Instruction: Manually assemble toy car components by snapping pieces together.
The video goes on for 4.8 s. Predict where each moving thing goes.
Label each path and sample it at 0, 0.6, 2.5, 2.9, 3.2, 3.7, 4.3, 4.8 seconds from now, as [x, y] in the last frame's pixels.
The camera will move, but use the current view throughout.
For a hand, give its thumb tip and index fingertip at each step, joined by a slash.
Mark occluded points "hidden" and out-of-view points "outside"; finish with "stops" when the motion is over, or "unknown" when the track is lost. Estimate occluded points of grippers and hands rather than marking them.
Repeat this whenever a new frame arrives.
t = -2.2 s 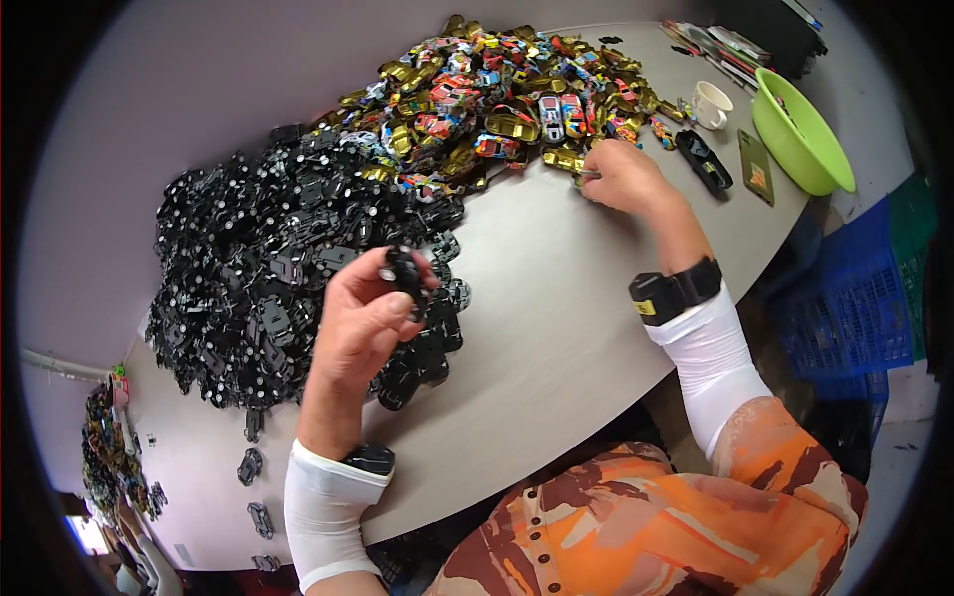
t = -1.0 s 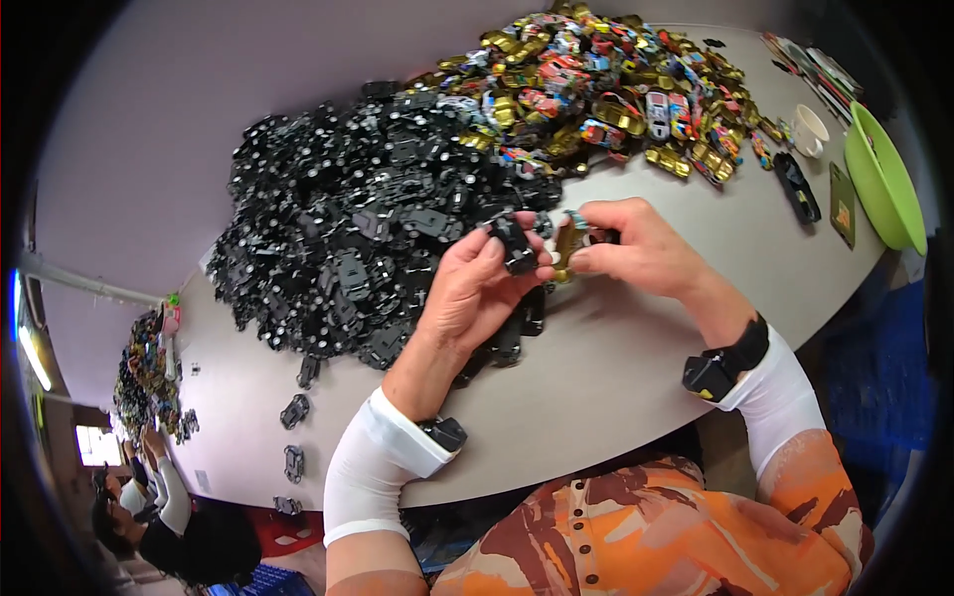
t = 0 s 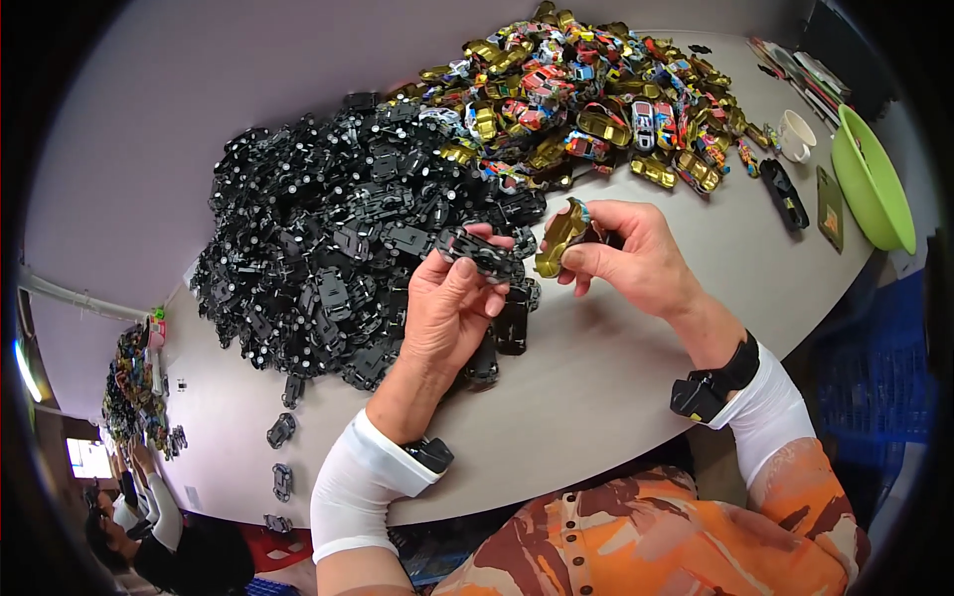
black toy car chassis: [481, 256] [496, 263] [520, 289] [505, 285] [511, 284] [507, 284] [504, 279] [515, 283]
teal and white toy car shell: [560, 238] [546, 255] [524, 281] [511, 271] [516, 271] [516, 272] [518, 267] [519, 262]
small dark-handled pry tool: [608, 238] [589, 259] hidden [588, 268] [583, 264] [565, 308] [566, 273] [571, 294]
left hand: [465, 256]/[487, 230] [495, 273]/[503, 240] [529, 303]/[523, 265] [511, 278]/[505, 261] [522, 292]/[522, 272] [511, 285]/[520, 267] [509, 276]/[514, 271] [521, 280]/[527, 269]
right hand: [563, 254]/[552, 248] [553, 277]/[556, 254] [550, 297]/[529, 266] [548, 295]/[543, 277] [550, 268]/[545, 249] [551, 286]/[551, 293] [553, 249]/[531, 251] [556, 269]/[544, 271]

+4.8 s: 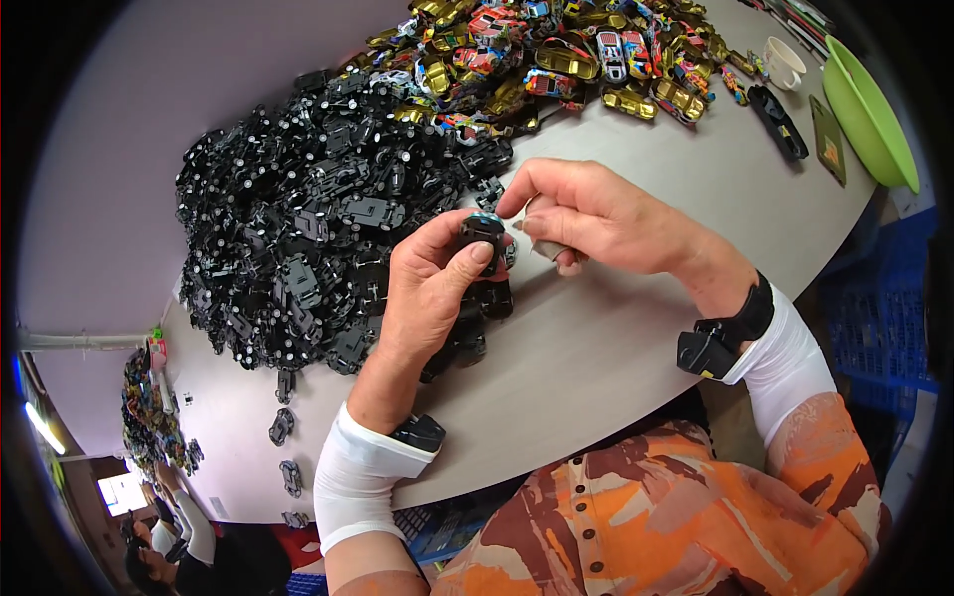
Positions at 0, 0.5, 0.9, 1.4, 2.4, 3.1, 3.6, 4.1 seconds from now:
small dark-handled pry tool: [546, 247] [546, 264] [548, 238] [550, 208] [529, 323] hidden hidden [518, 307]
left hand: [489, 238]/[495, 225] [496, 255]/[503, 234] [496, 249]/[502, 231] [507, 249]/[514, 230] [505, 222]/[488, 180] [699, 344]/[682, 318] [661, 325]/[653, 281] [501, 241]/[452, 161]
right hand: [524, 222]/[512, 226] [519, 241]/[519, 247] [516, 218]/[520, 222] [531, 224]/[520, 218] [524, 354]/[502, 331] [526, 350]/[507, 334] [545, 349]/[519, 332] [526, 332]/[490, 310]

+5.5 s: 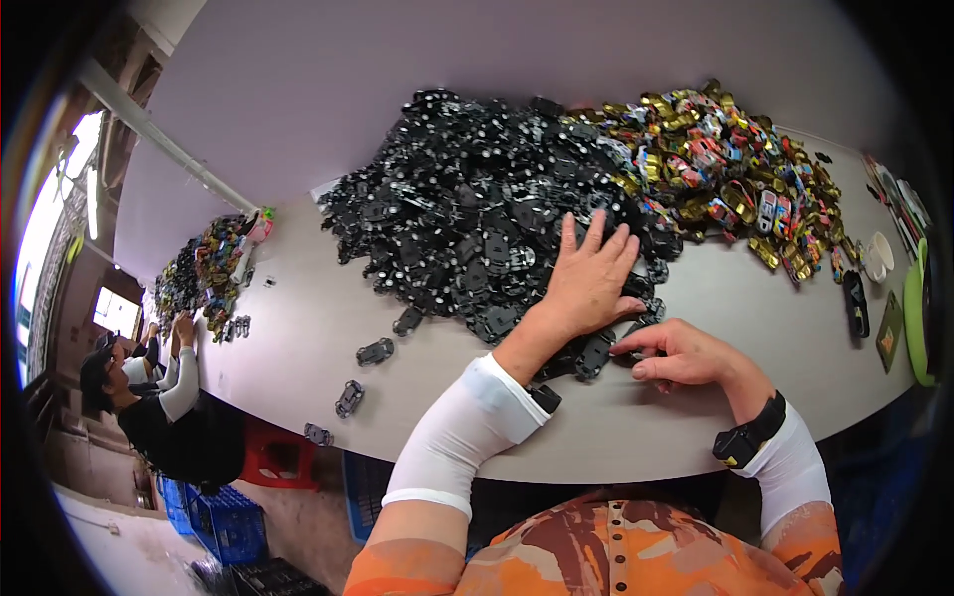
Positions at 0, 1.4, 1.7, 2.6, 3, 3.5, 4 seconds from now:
small dark-handled pry tool: [641, 355] [648, 375] hidden hidden [698, 261] [703, 260] hidden
left hand: [640, 307]/[635, 239] [641, 305]/[637, 239] [636, 309]/[630, 243] [634, 310]/[627, 256] [634, 311]/[630, 254] [632, 292]/[627, 251] [648, 283]/[640, 282]
right hand: [636, 374]/[615, 353] [657, 362]/[639, 370] [733, 369]/[711, 369] unknown

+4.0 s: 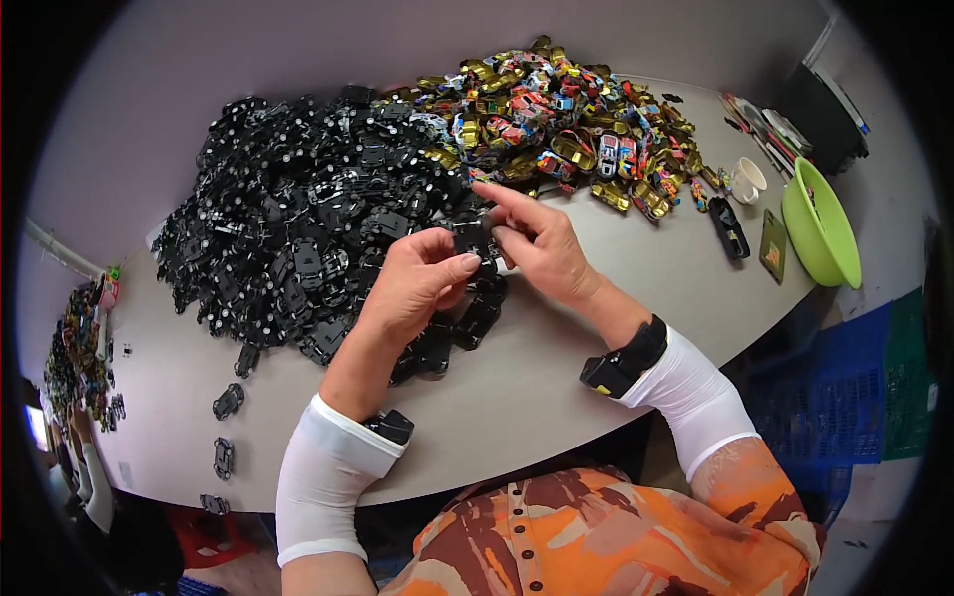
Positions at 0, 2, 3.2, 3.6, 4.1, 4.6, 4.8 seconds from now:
black toy car chassis: [474, 246] [470, 250] [452, 240] [454, 245] stops
yellow, blue and gold toy car shell: [610, 195] [506, 216] [508, 229] [498, 238] [483, 254] stops
small dark-handled pry tool: hidden [533, 255] [553, 236] [546, 246] [532, 254] [517, 261] [518, 255]
left hand: [479, 257]/[472, 257] [480, 267]/[481, 227] [447, 252]/[454, 221] [456, 258]/[458, 226] [481, 281]/[478, 243] [479, 272]/[479, 240] [478, 270]/[479, 233]
right hand: [501, 232]/[479, 215] [523, 218]/[503, 209] [517, 244]/[505, 223] [512, 254]/[501, 235] [502, 272]/[501, 255] [499, 268]/[504, 244] [501, 266]/[505, 244]

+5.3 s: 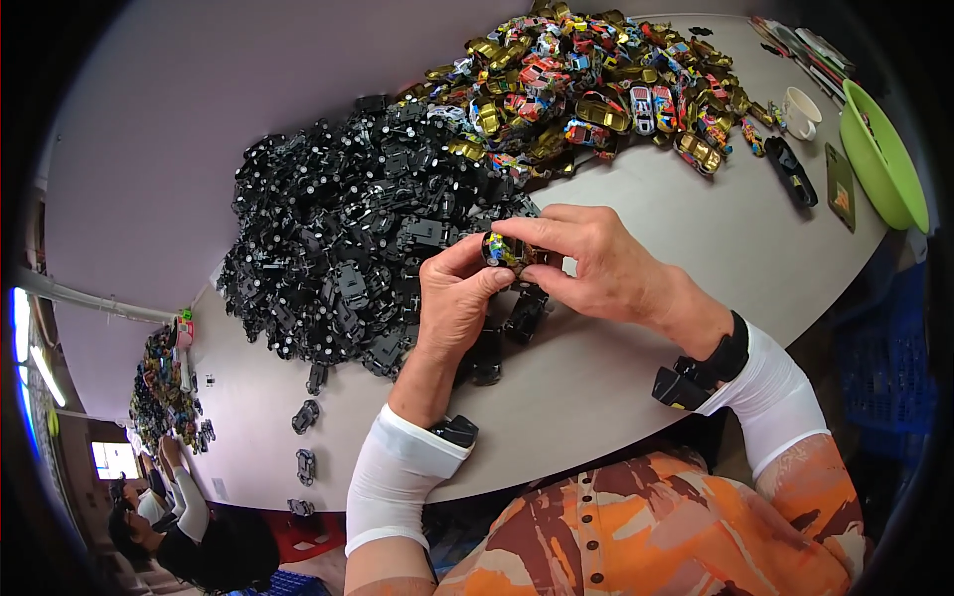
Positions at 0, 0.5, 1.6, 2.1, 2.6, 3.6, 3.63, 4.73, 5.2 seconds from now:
black toy car chassis: [493, 253] [500, 256] [501, 258] [502, 258] [513, 266] [507, 269] [507, 268] [503, 258] [499, 257]
small dark-handled pry tool: [550, 259] hidden hidden [554, 259] [558, 264] hidden hidden [574, 264] [573, 266]
left hand: [514, 274]/[509, 233] [525, 278]/[512, 239] [530, 279]/[515, 237] [527, 280]/[511, 232] [536, 286]/[519, 239] [534, 289]/[513, 241] [533, 288]/[512, 241] [504, 267]/[502, 226] [502, 270]/[497, 231]

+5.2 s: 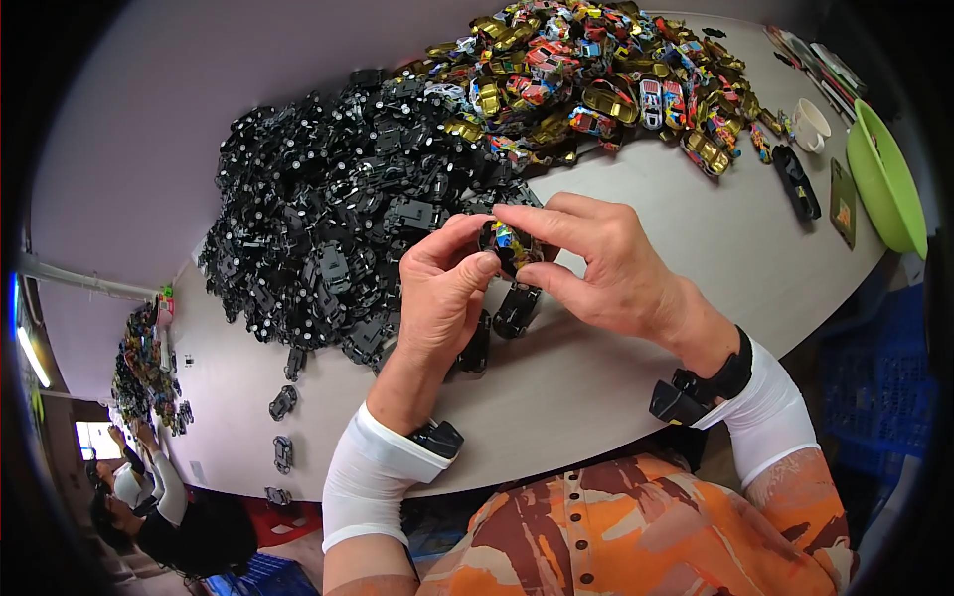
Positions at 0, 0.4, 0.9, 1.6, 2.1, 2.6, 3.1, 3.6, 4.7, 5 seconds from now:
black toy car chassis: [493, 246] [504, 256] [507, 253] [514, 261] [499, 247] [496, 241] [487, 240] [486, 256] [524, 259] [517, 261]
yellow, blue and gold toy car shell: [514, 246] [519, 251] [521, 250] [525, 257] [533, 229] [525, 233] [557, 202] [553, 203] hidden hidden
small dark-handled pry tool: [574, 261] [574, 264] [573, 267] [583, 259] [590, 253] [594, 249] hidden hidden hidden hidden
left hand: [496, 260]/[493, 218] [520, 277]/[502, 224] [524, 278]/[500, 227] [512, 274]/[516, 225] [469, 243]/[495, 209] [479, 252]/[493, 207] [449, 224]/[496, 196] [437, 215]/[508, 217] [503, 252]/[516, 242] [498, 250]/[519, 259]
right hand: [535, 271]/[508, 215] [544, 277]/[512, 226] [539, 281]/[503, 221] [541, 283]/[517, 224] [543, 264]/[535, 195] [554, 256]/[533, 203] [563, 216]/[557, 188] [556, 220]/[554, 189] [543, 274]/[520, 235] [548, 263]/[512, 235]

